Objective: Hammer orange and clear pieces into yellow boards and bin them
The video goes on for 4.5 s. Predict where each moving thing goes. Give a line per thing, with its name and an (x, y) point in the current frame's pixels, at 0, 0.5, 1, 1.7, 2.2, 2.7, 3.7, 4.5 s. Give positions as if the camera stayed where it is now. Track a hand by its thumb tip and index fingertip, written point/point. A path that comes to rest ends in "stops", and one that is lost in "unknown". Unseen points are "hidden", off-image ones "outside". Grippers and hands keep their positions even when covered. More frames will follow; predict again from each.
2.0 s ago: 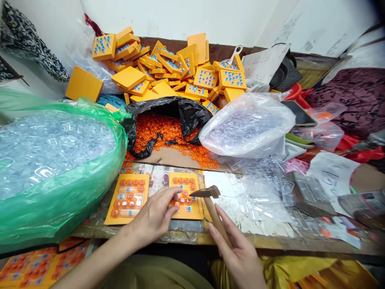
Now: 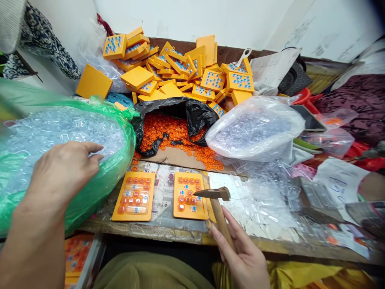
wooden-handled hammer: (221, 221) (213, 215) (208, 216) (212, 214) (223, 201) (224, 205) stops
yellow board with orange pieces: (189, 195) (189, 195) (189, 195) (189, 195) (190, 196) (158, 192) (167, 207) (175, 205)
small clear plastic cover: hidden hidden hidden hidden hidden hidden (223, 133) (179, 196)
left hand: (103, 153)/(100, 149) (174, 181)/(181, 179) (181, 192)/(188, 194) (180, 190)/(187, 193) (181, 192)/(173, 176) (148, 182)/(145, 170) (163, 196)/(161, 184) (166, 193)/(167, 183)
right hand: (216, 228)/(218, 208) (209, 221)/(211, 202) (206, 222)/(203, 201) (210, 220)/(207, 200) (216, 202)/(213, 189) (176, 210)/(184, 187) (224, 132)/(222, 130) (185, 199)/(183, 191)

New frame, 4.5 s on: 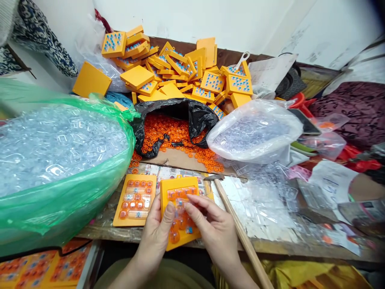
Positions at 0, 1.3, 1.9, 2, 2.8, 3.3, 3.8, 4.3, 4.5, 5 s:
yellow board with orange pieces: (180, 210) (180, 210) (182, 209) (185, 211) (193, 229) (194, 231) (198, 234) (195, 225) (193, 217) (190, 209)
small clear plastic cover: (184, 201) (197, 212) hidden hidden hidden hidden hidden hidden hidden hidden
long clear plastic cover: hidden hidden hidden hidden hidden hidden hidden (240, 197) (202, 239) (199, 228)
left hand: (171, 198)/(170, 187) (188, 210)/(170, 196) (194, 219)/(176, 201) (194, 219)/(179, 203) (187, 204)/(188, 200) (190, 209)/(190, 198) (199, 211)/(195, 205) (190, 205)/(191, 200) (192, 209)/(192, 198) (206, 237)/(189, 200)
right hand: (190, 204)/(188, 195) (203, 216)/(209, 202) (202, 216)/(211, 195) (200, 220)/(203, 198) (259, 210)/(254, 199) (204, 220)/(197, 213) (221, 219)/(223, 202) (246, 208)/(235, 200) (220, 235)/(208, 232) (213, 234)/(204, 231)

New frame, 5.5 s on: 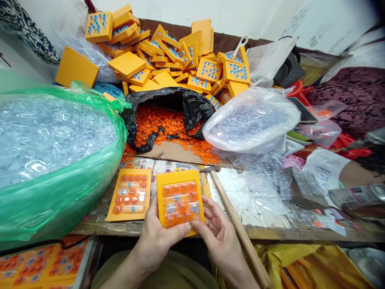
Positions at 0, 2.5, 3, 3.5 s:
yellow board with orange pieces: (180, 203) outside outside outside
left hand: (194, 223)/(178, 196) outside unknown
right hand: (195, 217)/(198, 197) (98, 237)/(87, 232) (101, 237)/(92, 234) (103, 236)/(93, 233)

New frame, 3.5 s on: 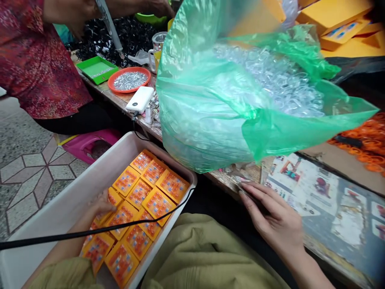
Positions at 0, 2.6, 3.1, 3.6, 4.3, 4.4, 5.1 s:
left hand: (114, 199)/(110, 191) outside (364, 191)/outside unknown
right hand: (244, 196)/(239, 188) outside outside outside outside outside outside

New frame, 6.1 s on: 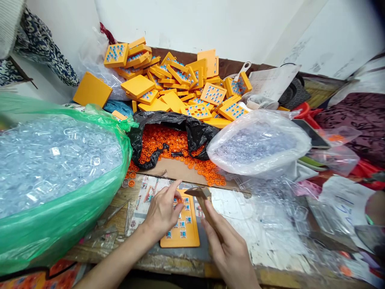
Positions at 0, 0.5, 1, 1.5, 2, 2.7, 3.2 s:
wooden-handled hammer: (209, 215) (201, 216) (201, 214) (209, 215) (216, 216) (212, 220) (220, 217)
left hand: (179, 202)/(180, 181) (180, 201)/(179, 180) (181, 201)/(180, 179) (169, 165)/(172, 161) (173, 172)/(177, 174) (185, 201)/(187, 184) (186, 175)/(189, 172)

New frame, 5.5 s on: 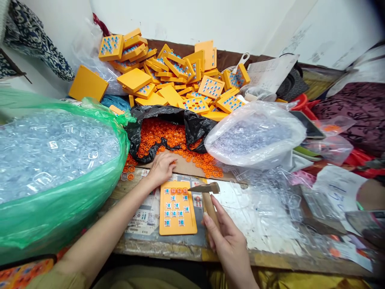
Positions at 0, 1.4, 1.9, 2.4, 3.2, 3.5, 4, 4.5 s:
wooden-handled hammer: hidden hidden (217, 213) (217, 220) (208, 216) (208, 218) (213, 217) (211, 216)
left hand: (173, 165)/(177, 163) (160, 159)/(164, 159) (160, 159)/(164, 156) (171, 166)/(175, 159) (185, 198)/(189, 180) (184, 198)/(190, 179) (183, 198)/(187, 180) (186, 199)/(191, 179)

